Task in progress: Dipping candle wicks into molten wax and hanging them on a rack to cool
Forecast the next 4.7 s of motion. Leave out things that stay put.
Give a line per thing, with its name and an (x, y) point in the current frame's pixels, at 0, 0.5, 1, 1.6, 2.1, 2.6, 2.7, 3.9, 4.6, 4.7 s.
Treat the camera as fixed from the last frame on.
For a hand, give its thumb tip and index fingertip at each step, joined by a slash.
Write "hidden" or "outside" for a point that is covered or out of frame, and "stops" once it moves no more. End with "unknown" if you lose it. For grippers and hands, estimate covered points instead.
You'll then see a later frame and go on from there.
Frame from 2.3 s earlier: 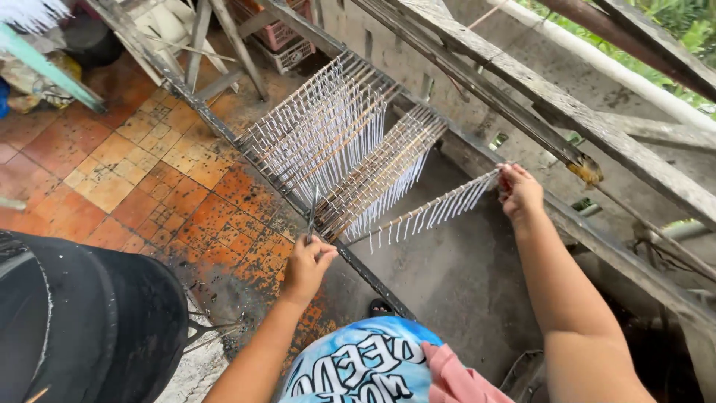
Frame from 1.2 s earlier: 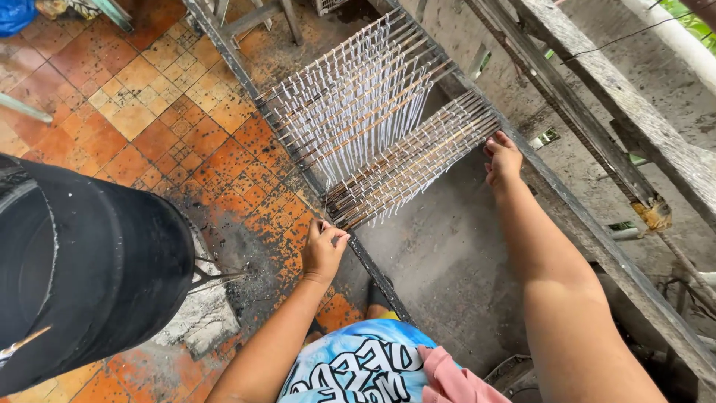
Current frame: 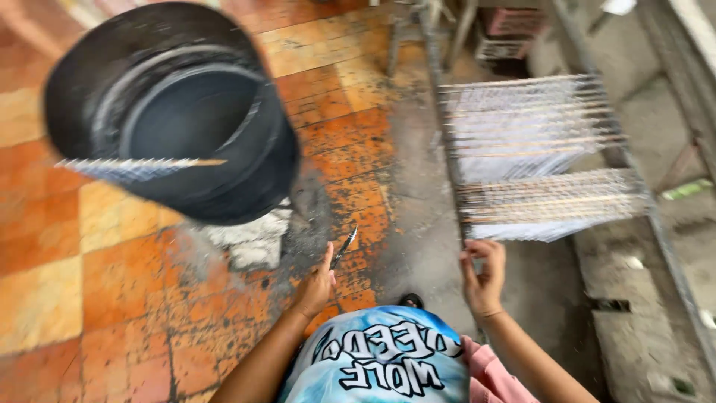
wooden stick with white wicks: (140, 165) (140, 165) (140, 165) (148, 167) (146, 159) (141, 152) (143, 151) outside outside outside
black-handled knife: (343, 249) (125, 367) (38, 247) (24, 168) (25, 141) (18, 140) (11, 144) outside outside outside
left hand: (328, 274)/(330, 244) (142, 374)/(133, 368) (51, 241)/(67, 235) (47, 156)/(56, 159) (50, 139)/(58, 141) (41, 138)/(52, 141) (35, 139)/(46, 143) outside outside outside
right hand: (464, 251)/(468, 246) (217, 310)/(209, 303) (200, 191)/(195, 180) (210, 166)/(201, 157) (198, 161)/(191, 155) (186, 150)/(195, 148) (197, 148)/(205, 147) outside (2, 136)/(1, 118) (3, 171)/(13, 153)

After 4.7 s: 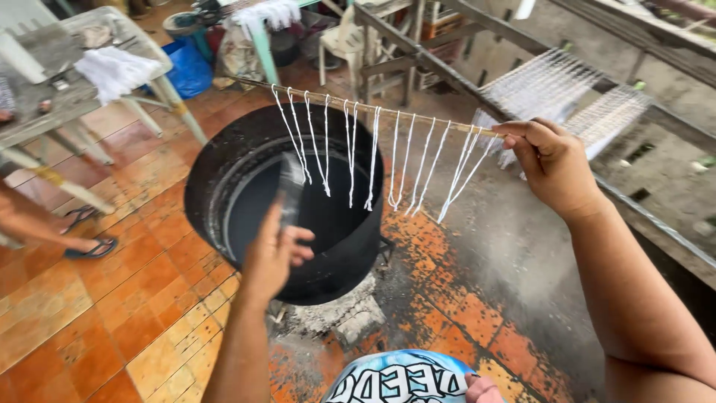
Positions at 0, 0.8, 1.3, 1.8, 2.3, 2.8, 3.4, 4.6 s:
wooden stick with white wicks: (378, 110) (574, 185) (593, 196) (578, 234) (589, 247) (585, 244) (587, 269) (572, 277)
black-handled knife: (290, 196) (604, 275) (550, 322) (639, 314) (648, 332) (587, 302) (576, 273) (531, 269)
left hand: (291, 229)/(283, 196) (565, 316)/(591, 274) (520, 365)/(535, 320) (594, 360)/(620, 309) (598, 386)/(622, 333) (579, 343)/(572, 302) (599, 288)/(592, 285) (537, 296)/(541, 260)
right hand: (513, 135)/(497, 130) (708, 243)/(693, 225) outside/(711, 247) (706, 297)/(713, 283) outside/(706, 296) outside outside (713, 328)/outside

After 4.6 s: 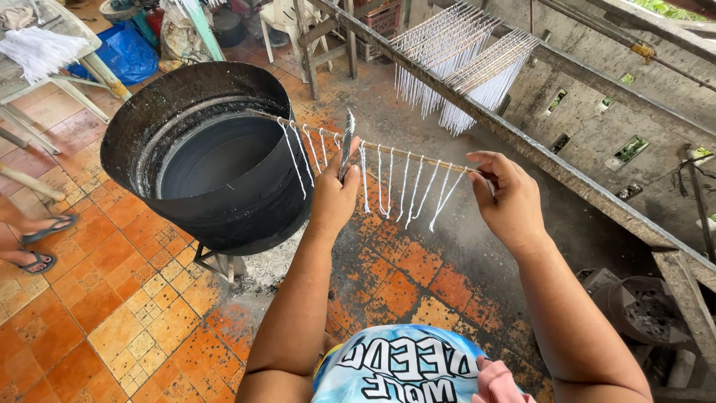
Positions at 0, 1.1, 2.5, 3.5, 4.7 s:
wooden stick with white wicks: (365, 143) (369, 135) (376, 113) (373, 125) (383, 135)
black-handled knife: (347, 148) (352, 175) (375, 218) (363, 190) (369, 229)
left hand: (354, 169)/(356, 141) (347, 205)/(346, 202) (360, 246)/(363, 225) (376, 184)/(378, 177) (386, 234)/(381, 231)
right hand: (472, 173)/(473, 160) (479, 169)/(475, 162) (505, 151)/(497, 148) (497, 164)/(488, 159) (505, 167)/(497, 163)

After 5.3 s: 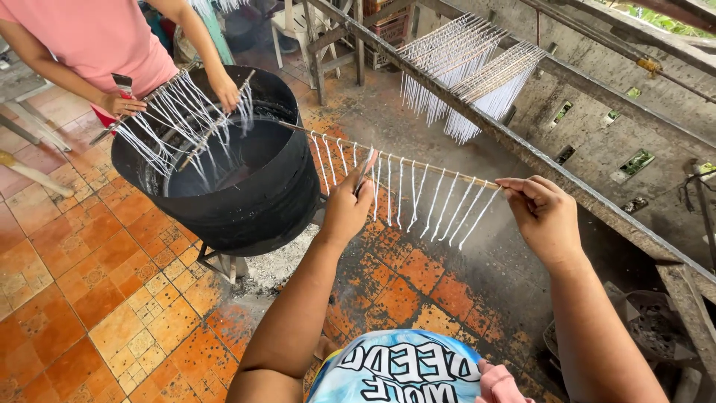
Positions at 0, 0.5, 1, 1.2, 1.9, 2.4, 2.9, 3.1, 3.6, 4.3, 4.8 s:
wooden stick with white wicks: (392, 157) (398, 151) (398, 142) (398, 143) (405, 159) (396, 166) (352, 187) (336, 187) (324, 192) (327, 180) (358, 171)
black-handled knife: (365, 171) (357, 182) (367, 213) (359, 237) (339, 215) (336, 224) hidden hidden hidden hidden (284, 158)
left hand: (367, 182)/(371, 164) (356, 201)/(353, 195) (352, 229)/(356, 223) (341, 255)/(347, 245) (342, 230)/(345, 225) (340, 240)/(339, 234) (319, 251)/(319, 249) (309, 250)/(311, 248) (298, 246)/(300, 244) (264, 269)/(271, 246) (297, 186)/(304, 158)
right hand: (508, 193)/(502, 188) (516, 188)/(509, 184) (520, 181)/(511, 175) (525, 183)/(513, 176) (528, 190)/(516, 182) (511, 197)/(500, 190) (438, 207)/(430, 203) (414, 203)/(407, 199) (395, 206)/(389, 202) (399, 202)/(391, 195) (448, 193)/(441, 190)

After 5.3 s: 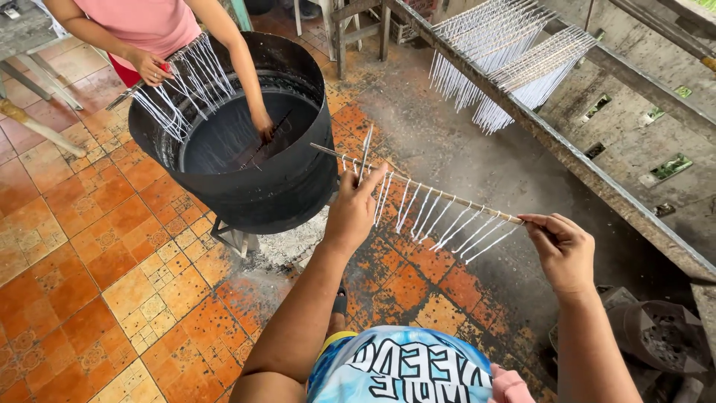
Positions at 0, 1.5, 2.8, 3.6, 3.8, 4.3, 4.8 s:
wooden stick with white wicks: (418, 185) (477, 199) (589, 40) outside outside outside outside
black-handled knife: (364, 157) (412, 164) outside outside outside outside outside
left hand: (365, 194)/(383, 163) (403, 194)/(430, 176) (479, 25)/(481, 16) outside outside outside outside
right hand: (529, 222)/(520, 217) (606, 250)/(596, 242) outside (668, 26)/(675, 20) (675, 30)/(678, 29) (674, 42)/(680, 42) (654, 64)/(661, 64)

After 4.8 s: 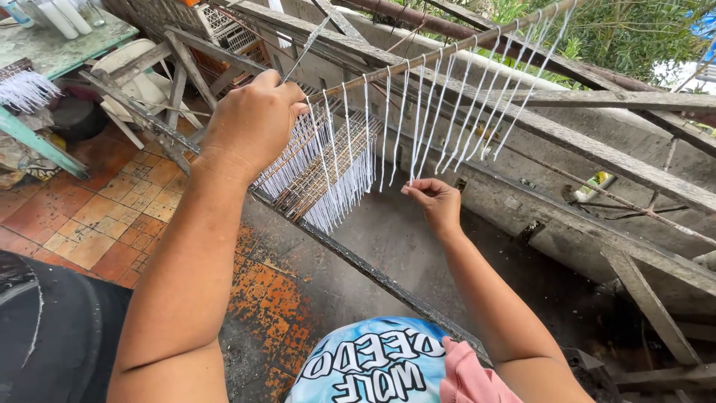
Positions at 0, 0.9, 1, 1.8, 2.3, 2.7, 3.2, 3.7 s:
wooden stick with white wicks: (439, 54) (423, 54) (421, 55) (411, 58) (411, 67) (411, 69) (408, 64) (414, 73)
black-handled knife: (302, 54) (302, 51) (301, 50) (299, 60) (298, 69) (296, 68) (298, 63) (296, 71)
left hand: (303, 109)/(294, 103) (304, 108)/(295, 103) (304, 105)/(297, 100) (304, 110)/(293, 107) (302, 119)/(294, 116) stops
right hand: (403, 190)/(410, 187) (407, 194)/(412, 189) (409, 197)/(413, 192) (347, 188)/(350, 191) (344, 203)/(357, 205) (350, 206)/(351, 201) (355, 210)/(359, 206) (458, 174)/(467, 167)

